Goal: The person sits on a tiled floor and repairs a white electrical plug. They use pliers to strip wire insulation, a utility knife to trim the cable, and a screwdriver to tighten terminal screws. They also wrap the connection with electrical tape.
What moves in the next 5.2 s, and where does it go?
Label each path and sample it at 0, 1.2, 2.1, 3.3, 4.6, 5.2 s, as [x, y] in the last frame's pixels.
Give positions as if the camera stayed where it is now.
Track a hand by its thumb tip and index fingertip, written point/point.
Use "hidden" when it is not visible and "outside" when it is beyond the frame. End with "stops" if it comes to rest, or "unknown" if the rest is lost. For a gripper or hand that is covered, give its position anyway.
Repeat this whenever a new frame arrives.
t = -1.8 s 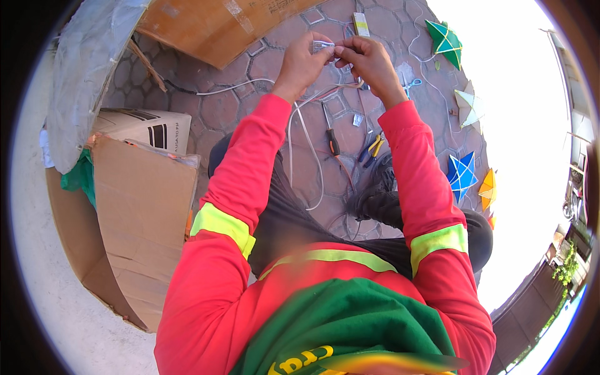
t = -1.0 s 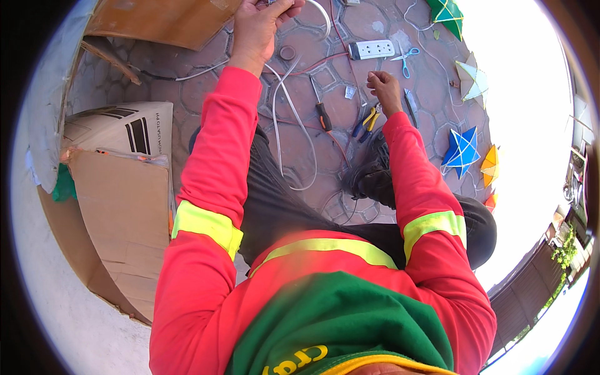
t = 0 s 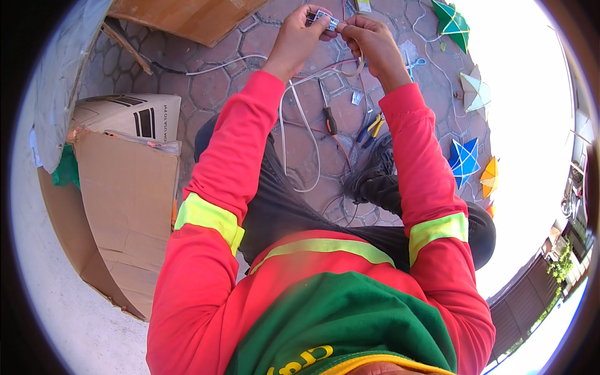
white electrical plug with cord: [325, 21] [325, 21] [323, 19] outside outside outside
left hand: [327, 18]/[327, 17] [337, 24]/[332, 17] [329, 21]/[323, 11] outside outside outside
right hand: [340, 25]/[338, 29] [340, 27]/[339, 28] [339, 27]/[335, 22] [403, 103]/[402, 102] [402, 112]/[402, 114] [328, 125]/[334, 118]

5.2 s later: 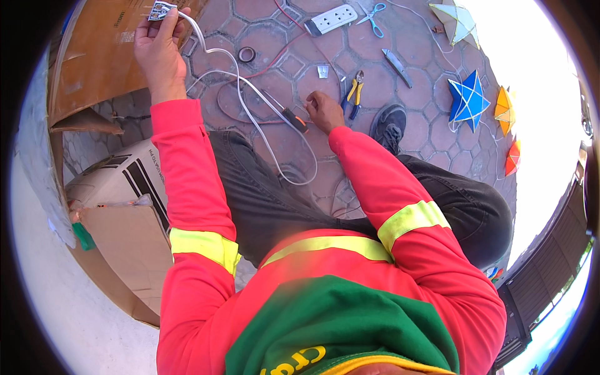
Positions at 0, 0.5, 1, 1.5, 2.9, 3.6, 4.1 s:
white electrical plug with cord: [160, 11] [148, 26] [126, 47] [108, 69] outside hidden hidden
yellow and blue handled pliers: [354, 93] [354, 93] [358, 86] [372, 75] [349, 90] stops
left hand: [170, 13]/[158, 12] [160, 21]/[151, 19] [128, 40]/[118, 40] [117, 64]/[106, 68] outside outside [143, 328]/[112, 320]
right hand: [306, 109]/[311, 100] [356, 82]/[374, 75] [355, 78]/[371, 71] [365, 74]/[381, 63] [556, 111]/[558, 106] [388, 8]/[384, 3] [343, 40]/[336, 33]

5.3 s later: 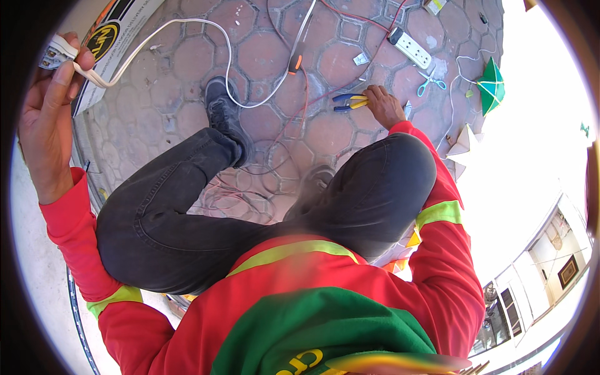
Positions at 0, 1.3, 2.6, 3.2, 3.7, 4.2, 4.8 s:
white electrical plug with cord: hidden [102, 0] [373, 4] outside [396, 1] [398, 0] [402, 3]
yellow and blue handled pliers: [353, 101] [366, 133] stops
white power strip: [410, 48] [377, 82] [385, 83] stops
left hand: [63, 68]/[70, 39] [107, 13]/outside [372, 16]/outside [379, 12]/outside [389, 13]/[384, 0] [388, 12]/outside [394, 16]/outside
right hand: [369, 103]/[366, 92] [384, 77]/[388, 64] [388, 12]/[383, 5] [396, 16]/[396, 8] [400, 19]/[399, 12] [403, 23]/[397, 8] [405, 26]/[399, 11]

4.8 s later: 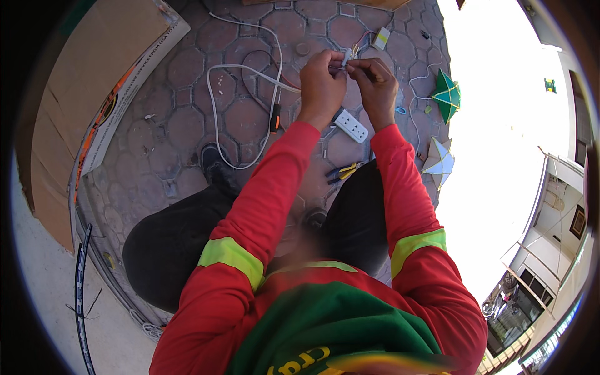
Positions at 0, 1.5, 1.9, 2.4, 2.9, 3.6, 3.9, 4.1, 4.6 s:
right hand: [355, 76]/[348, 65] [360, 71]/[358, 69] [358, 72]/[356, 70] [355, 70]/[358, 68] [356, 70]/[361, 68] [357, 75]/[354, 72] [354, 71]/[355, 72] stops

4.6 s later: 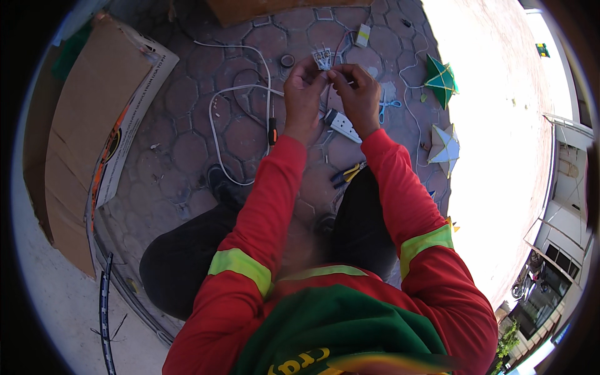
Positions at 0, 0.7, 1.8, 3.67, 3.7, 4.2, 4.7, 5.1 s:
white electrical plug with cord: [322, 60] [315, 62] [352, 62] [387, 124] stops
left hand: [327, 72]/[317, 55] [323, 74]/[312, 58] [358, 66]/[361, 61] [391, 130]/[394, 128] stops
right hand: [332, 73]/[335, 70] [330, 82]/[328, 72] [367, 76]/[372, 72] [396, 142]/[399, 141] [395, 141]/[398, 141] [396, 137]/[399, 134] [400, 137]/[404, 136] [396, 135]/[396, 134]

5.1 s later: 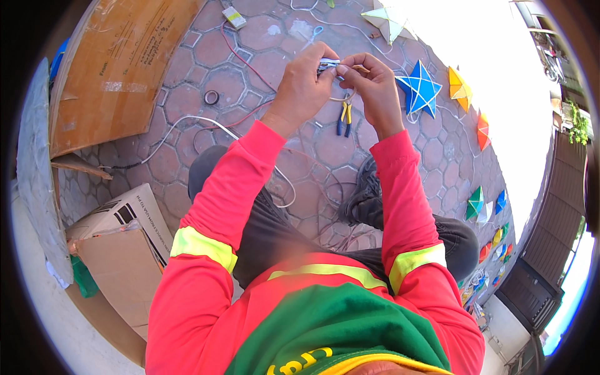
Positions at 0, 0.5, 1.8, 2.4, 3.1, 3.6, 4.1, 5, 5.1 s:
white electrical plug with cord: [328, 65] [259, 36] [233, 31] [228, 31] [228, 31] [228, 31] [232, 31] stops
black and orange screwdriver: [256, 149] [256, 149] [296, 70] [287, 61] [282, 60] [276, 60] stops
left hand: [335, 69]/[333, 60] [269, 43]/[267, 35] [244, 29]/[238, 25] [239, 30]/[233, 25] [239, 31]/[233, 27] [236, 31]/[230, 27] [238, 32]/[231, 28] [243, 31]/[236, 28] [244, 32]/[238, 29]
right hand: [341, 68]/[341, 65] [326, 59]/[326, 57] [314, 100]/[311, 81] [309, 85]/[309, 61] [304, 84]/[304, 60] [301, 83]/[298, 56] [298, 78]/[307, 55] [306, 68]/[290, 54] [299, 69]/[303, 54]

